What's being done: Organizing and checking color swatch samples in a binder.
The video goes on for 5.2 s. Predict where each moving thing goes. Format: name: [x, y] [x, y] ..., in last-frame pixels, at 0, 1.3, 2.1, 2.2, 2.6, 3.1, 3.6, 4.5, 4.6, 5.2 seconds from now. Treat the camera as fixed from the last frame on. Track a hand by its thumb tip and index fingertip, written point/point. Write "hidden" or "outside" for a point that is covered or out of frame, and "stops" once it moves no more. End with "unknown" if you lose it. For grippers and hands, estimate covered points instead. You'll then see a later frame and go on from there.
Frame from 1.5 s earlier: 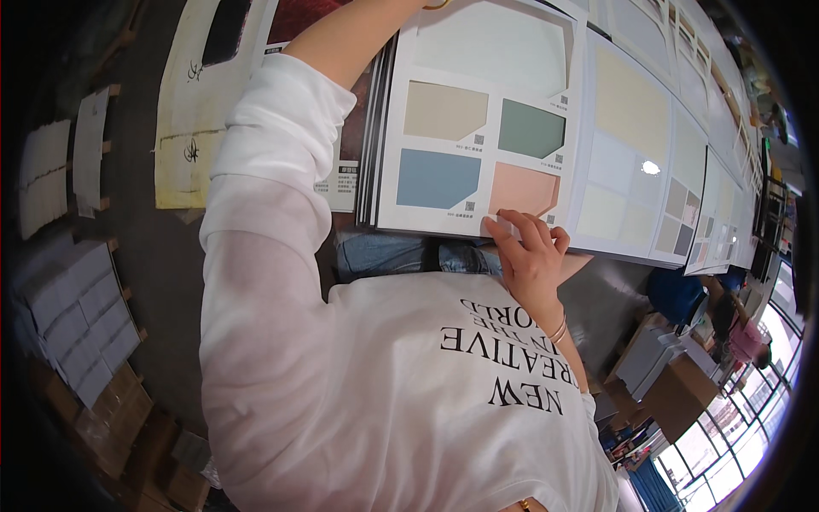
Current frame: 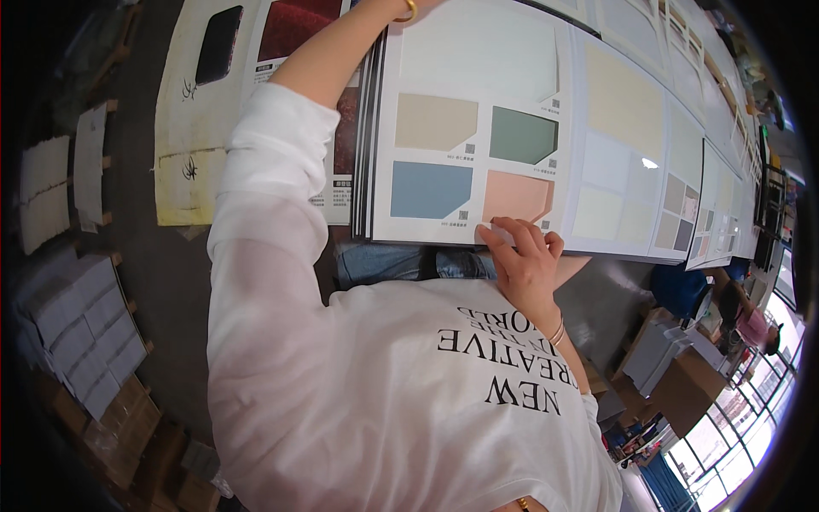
left hand: outside outside [376, 36]/[367, 12] [365, 85]/[366, 63] [391, 247]/[376, 193] [391, 248]/[383, 208] [392, 248]/[382, 210] [393, 248]/[381, 205] [395, 253]/[381, 205] [385, 237]/[385, 205]
right hand: [502, 251]/[485, 229] [500, 248]/[483, 229] [493, 252]/[495, 225] [496, 248]/[500, 225] [500, 239]/[503, 224] [497, 237]/[499, 224] [496, 235]/[499, 224] [533, 227]/[534, 206] [555, 229]/[555, 209] [552, 260]/[543, 225]

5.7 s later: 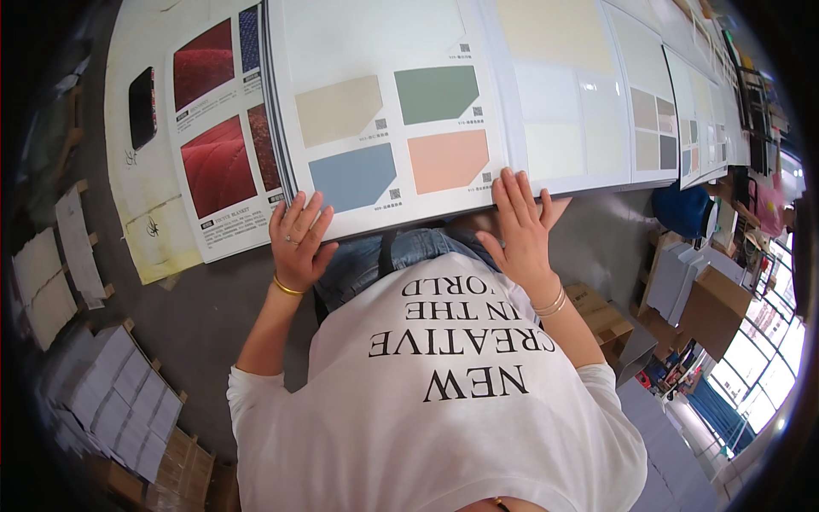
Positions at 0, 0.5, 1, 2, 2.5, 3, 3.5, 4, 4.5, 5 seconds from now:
left hand: [335, 240]/[327, 207] [288, 123]/[283, 83] [285, 76]/[296, 61] [281, 35]/[286, 5] [280, 22]/outside [300, 110]/[295, 65] [301, 156]/[297, 108] [302, 152]/[301, 106] [295, 147]/[294, 103] unknown
right hand: [477, 231]/[498, 179] [366, 165]/[389, 81] [328, 160]/[338, 82] [414, 4]/outside [469, 112]/[469, 49] [426, 134]/[458, 67] [385, 103]/[392, 43] [433, 5]/outside [461, 189]/[468, 122] [338, 243]/[316, 180]

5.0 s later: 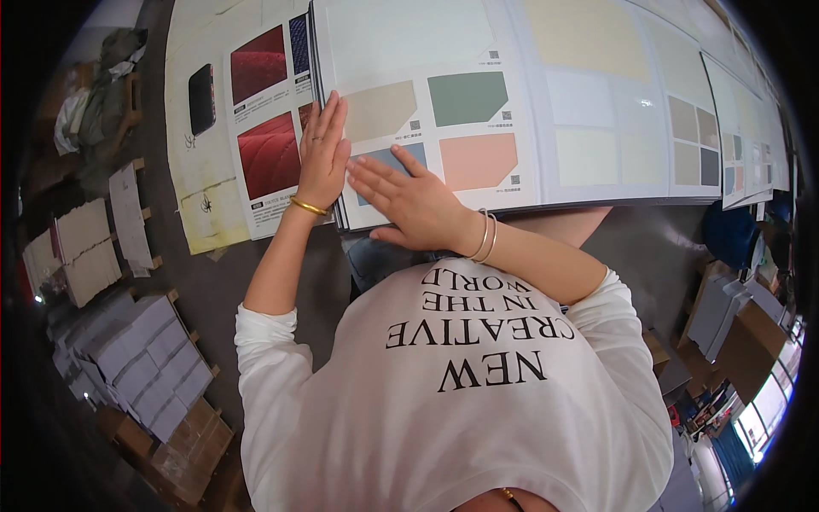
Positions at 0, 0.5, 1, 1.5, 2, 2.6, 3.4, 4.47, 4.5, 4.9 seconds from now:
tri-fold color swatch board: [595, 77] [595, 77] [595, 77] [591, 76] [583, 99] [513, 84] [530, 73] stops
right hand: [373, 233]/[355, 174] [404, 253]/[390, 192] [504, 225]/[505, 168] [541, 192]/[568, 118] [541, 221]/[547, 153] [435, 222]/[432, 153] [523, 198]/[556, 148] [522, 199]/[550, 154] [520, 199]/[548, 154] [521, 202]/[546, 162]

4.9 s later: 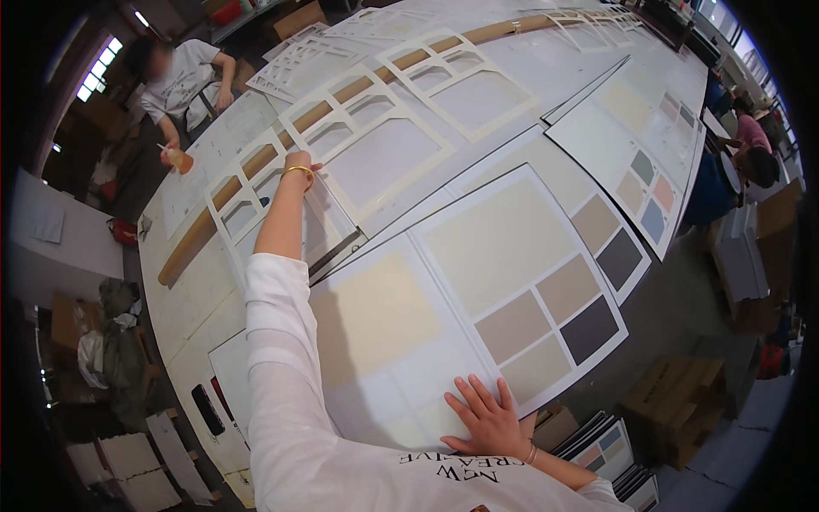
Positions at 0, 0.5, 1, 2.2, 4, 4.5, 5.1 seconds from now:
white die-cut window overlay sheet: [365, 141] [374, 136] [349, 137] [358, 348] [362, 350] [311, 357] [377, 440]
left hand: [301, 157]/[307, 154] [305, 130]/[315, 129] [277, 79]/[289, 77] [180, 294]/[198, 275] unknown
right hand: [444, 435]/[449, 397] [444, 435]/[449, 396] [442, 431]/[446, 390] [377, 271]/[355, 256] [421, 447]/[412, 446] [412, 419]/[399, 401] [422, 457]/[412, 450]

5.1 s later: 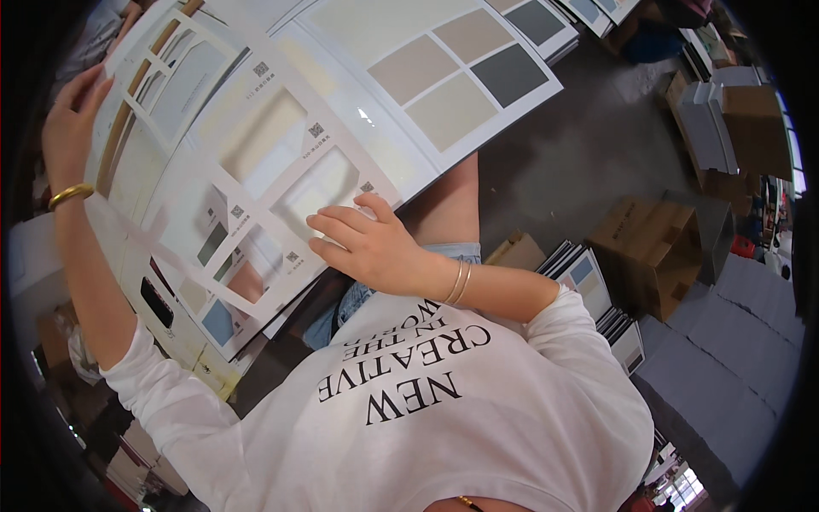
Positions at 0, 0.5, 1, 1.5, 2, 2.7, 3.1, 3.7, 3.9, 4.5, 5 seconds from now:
white die-cut window overlay sheet: [218, 166] [263, 142] [270, 139] [273, 140] [267, 144] [266, 143] [266, 144] [265, 146] [274, 139] [262, 145] [273, 138]
left hand: [102, 82]/[95, 71] [169, 68]/[163, 57] [180, 64]/[174, 54] [183, 66]/[177, 55] [186, 64]/[179, 55] [188, 66]/[181, 57] stops
right hand: [337, 252]/[320, 242] [370, 237]/[354, 221] stops

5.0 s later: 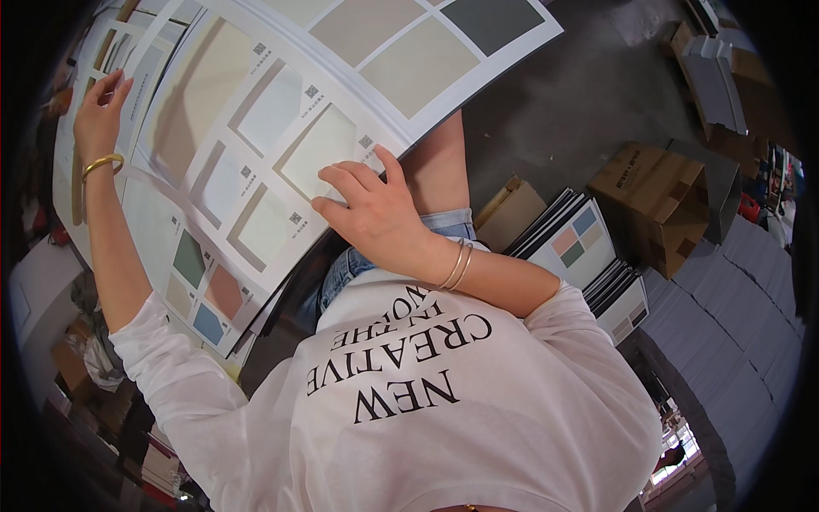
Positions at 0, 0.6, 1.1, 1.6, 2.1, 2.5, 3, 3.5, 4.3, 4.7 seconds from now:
left hand: [127, 82]/[119, 73] [126, 81]/[120, 73] [126, 83]/[118, 75] [127, 83]/[120, 75] [131, 82]/[124, 75] [131, 80]/[125, 71] [131, 77]/[120, 77] [135, 70]/[123, 66] [139, 70]/[127, 67] [141, 70]/[130, 66]
right hand: [339, 214]/[324, 204] [341, 215]/[322, 205] [341, 216]/[321, 206] [343, 217]/[322, 208] [341, 219]/[324, 207] [346, 219]/[324, 202] [353, 216]/[329, 196] [357, 212]/[333, 193] [363, 212]/[335, 192] [367, 215]/[332, 193]

